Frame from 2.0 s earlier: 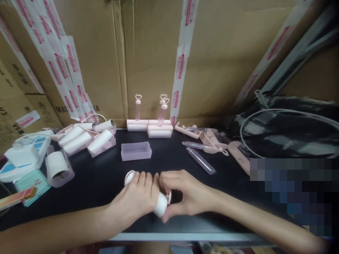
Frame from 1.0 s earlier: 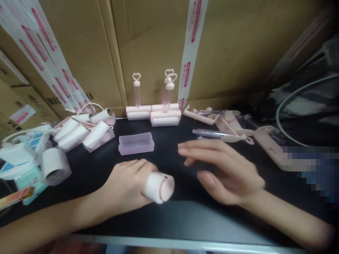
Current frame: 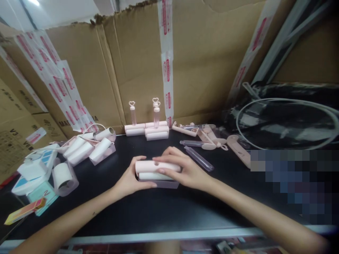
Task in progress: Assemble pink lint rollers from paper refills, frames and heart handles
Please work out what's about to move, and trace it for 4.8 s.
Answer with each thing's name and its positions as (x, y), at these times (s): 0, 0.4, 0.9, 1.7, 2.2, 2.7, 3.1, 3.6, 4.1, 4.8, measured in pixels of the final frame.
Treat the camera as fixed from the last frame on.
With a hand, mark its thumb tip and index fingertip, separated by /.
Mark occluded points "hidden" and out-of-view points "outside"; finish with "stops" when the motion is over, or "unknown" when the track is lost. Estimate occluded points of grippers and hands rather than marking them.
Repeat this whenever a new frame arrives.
pink roller head with white paper roll: (157, 171) (154, 172) (157, 173) (157, 175) (159, 176) (157, 175) (155, 176) (151, 175) (152, 174) (152, 178)
translucent pink handle tube: (199, 158) (199, 158) (179, 145) (156, 161) (158, 160) (153, 166) (153, 164) (147, 159) (148, 163) (147, 163)
left hand: (189, 182)/(180, 156) (187, 182)/(181, 160) (185, 176)/(185, 165) (184, 174)/(183, 165) (184, 174)/(183, 165) (184, 173)/(183, 166) (184, 173)/(184, 165) (182, 171)/(181, 165) stops
right hand: (196, 165)/(189, 156) (196, 169)/(189, 160) (219, 151)/(216, 142) (188, 159)/(192, 159) (188, 163)/(187, 159) (184, 160)/(193, 160) (185, 162)/(192, 161) (183, 170)/(186, 160) (185, 162)/(189, 160) (183, 170)/(185, 164)

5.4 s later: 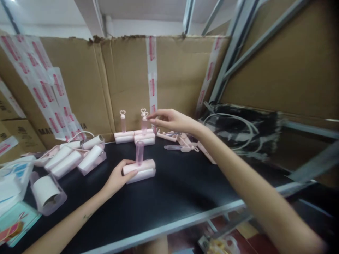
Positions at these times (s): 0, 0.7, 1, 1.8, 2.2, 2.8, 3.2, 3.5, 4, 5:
pink roller head with white paper roll: (139, 169) (161, 165) (154, 169) (147, 172) (148, 172) (146, 176) (149, 177) (150, 175) (140, 174) (123, 142)
translucent purple roller cover: (141, 177) (170, 171) (159, 174) (148, 178) (150, 177) (147, 181) (152, 182) (153, 179) (143, 182) (124, 147)
translucent pink handle tube: (139, 153) (177, 143) (160, 149) (146, 156) (148, 156) (145, 159) (149, 158) (152, 156) (139, 159) (123, 128)
pink heart handle cap: hidden hidden (170, 119) (146, 133) (151, 130) (145, 139) (148, 139) (153, 137) (139, 142) (120, 114)
left hand: (171, 169)/(169, 161) (190, 142)/(182, 148) (185, 139)/(180, 147) (182, 146)/(177, 154) (181, 148)/(177, 153) (184, 143)/(180, 145) (185, 149)/(177, 155) (185, 145)/(177, 153) (167, 173)/(167, 160) (166, 138)/(150, 128)
right hand: (186, 122)/(181, 119) (214, 132)/(214, 128) (201, 119)/(197, 117) (176, 139)/(180, 136) (172, 140)/(170, 142) (167, 138)/(169, 143) (181, 129)/(168, 135) (172, 137)/(166, 143) (191, 138)/(187, 135) (177, 138)/(188, 124)

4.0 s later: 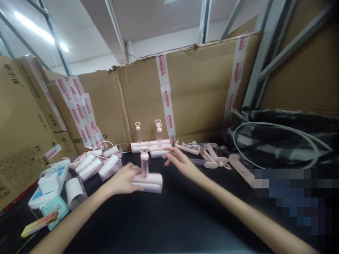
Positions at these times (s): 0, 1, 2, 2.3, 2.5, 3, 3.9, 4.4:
pink roller head with white paper roll: (148, 181) (140, 151) (148, 150) stops
translucent purple roller cover: (148, 189) (141, 156) (149, 154) stops
translucent pink handle tube: (145, 168) (139, 139) (148, 140) stops
pink heart handle cap: (145, 154) (138, 128) (148, 131) stops
white paper refill roll: (108, 167) (108, 167) (165, 170) (185, 157) (182, 165) (182, 158) (164, 179) (160, 185)
translucent purple roller cover: (112, 171) (112, 171) (161, 179) (151, 163) (153, 161) (148, 168) (144, 173) (144, 173)
round pink end plug: hidden hidden hidden (149, 163) (154, 168) (165, 179) hidden hidden
round pink end plug: hidden hidden hidden (144, 165) hidden hidden hidden (171, 167)
left hand: (177, 185)/(178, 172) (180, 149)/(166, 138) (187, 191)/(182, 163) (173, 171)/(172, 156) (171, 174)/(186, 172) (171, 176)/(170, 161) (181, 184)/(171, 154) (202, 202)/(198, 191)
right hand: (201, 150)/(199, 147) (192, 149)/(203, 135) (198, 166)/(195, 161) (208, 150)/(210, 147) (202, 161)/(203, 157) (205, 157)/(203, 146) (191, 179)/(187, 160) (200, 166)/(199, 163)

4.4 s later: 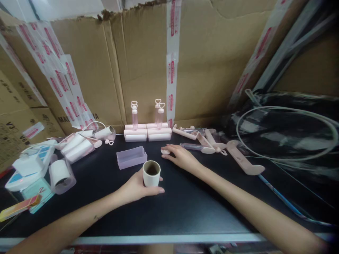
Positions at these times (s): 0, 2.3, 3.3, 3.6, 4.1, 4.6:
white paper refill roll: (151, 174) (136, 159) (150, 174) (151, 174) (148, 181) (147, 194)
pink roller frame: (243, 159) (207, 134) (162, 161) (162, 161) (160, 182) (160, 195)
left hand: (198, 188)/(193, 175) (181, 162)/(168, 148) (199, 192)/(182, 153) (204, 190)/(181, 147) (175, 186)/(186, 157) (178, 205)/(188, 172)
right hand: (196, 151)/(195, 147) (237, 124)/(228, 119) (196, 160)/(194, 158) (196, 164)/(194, 158) (197, 175)/(192, 169) (198, 184)/(196, 187)

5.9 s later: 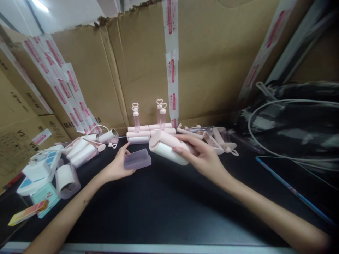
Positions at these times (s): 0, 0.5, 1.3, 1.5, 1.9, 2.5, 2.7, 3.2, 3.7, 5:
white paper refill roll: (169, 153) (162, 179) (164, 183) (164, 183) (165, 186) (165, 187) (166, 188) (164, 187) (151, 173) (148, 187)
translucent purple roller cover: (137, 159) (165, 186) (166, 186) (165, 188) (165, 190) (164, 191) (165, 192) (163, 192) (151, 179) (142, 197)
pink roller frame: (171, 142) (161, 168) (164, 174) (163, 176) (165, 178) (165, 179) (165, 180) (163, 180) (150, 167) (149, 180)
translucent pink handle tube: (195, 148) (195, 148) (184, 141) (171, 144) (178, 159) (165, 162) (167, 163) (160, 166) (147, 154) (144, 169)
left hand: (173, 169)/(165, 140) (193, 191)/(179, 152) (191, 185)/(191, 170) (191, 185)/(191, 170) (191, 187)/(189, 166) (191, 187)/(186, 162) (191, 188)/(186, 163) (190, 188)/(186, 164) (180, 184)/(182, 162) (202, 143)/(193, 153)
right hand: (208, 147)/(207, 137) (196, 171)/(194, 163) (222, 140)/(224, 137) (213, 142)/(212, 141) (206, 163)/(204, 158) (193, 165)/(193, 162) (195, 164)/(194, 162) (194, 171)/(190, 169) (224, 110)/(217, 103) (220, 107)/(220, 104)

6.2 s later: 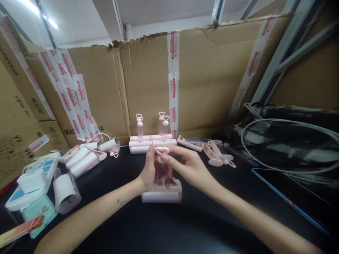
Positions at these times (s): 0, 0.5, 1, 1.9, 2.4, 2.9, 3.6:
white paper refill roll: (162, 195) (164, 194) (163, 196) (163, 194) (157, 203) (155, 205) (151, 209)
translucent purple roller cover: (162, 199) (164, 199) (163, 201) (164, 199) (157, 208) (154, 211) (151, 215)
pink roller frame: (163, 188) (165, 188) (165, 188) (165, 187) (159, 195) (157, 197) (154, 200)
translucent pink handle tube: (162, 172) (164, 172) (165, 173) (165, 172) (161, 179) hidden hidden
pink heart handle cap: (162, 154) (164, 154) (165, 156) (166, 152) (165, 157) (167, 162) (156, 162)
left hand: (183, 140)/(201, 170) (184, 142)/(203, 163) (189, 146)/(200, 164) (188, 146)/(204, 163) (190, 152)/(206, 153) unknown
right hand: (195, 155)/(190, 151) (195, 155)/(196, 157) (196, 158)/(196, 157) (182, 147)/(169, 147) (183, 152)/(171, 159) (180, 156)/(179, 168) (179, 156)/(172, 166)

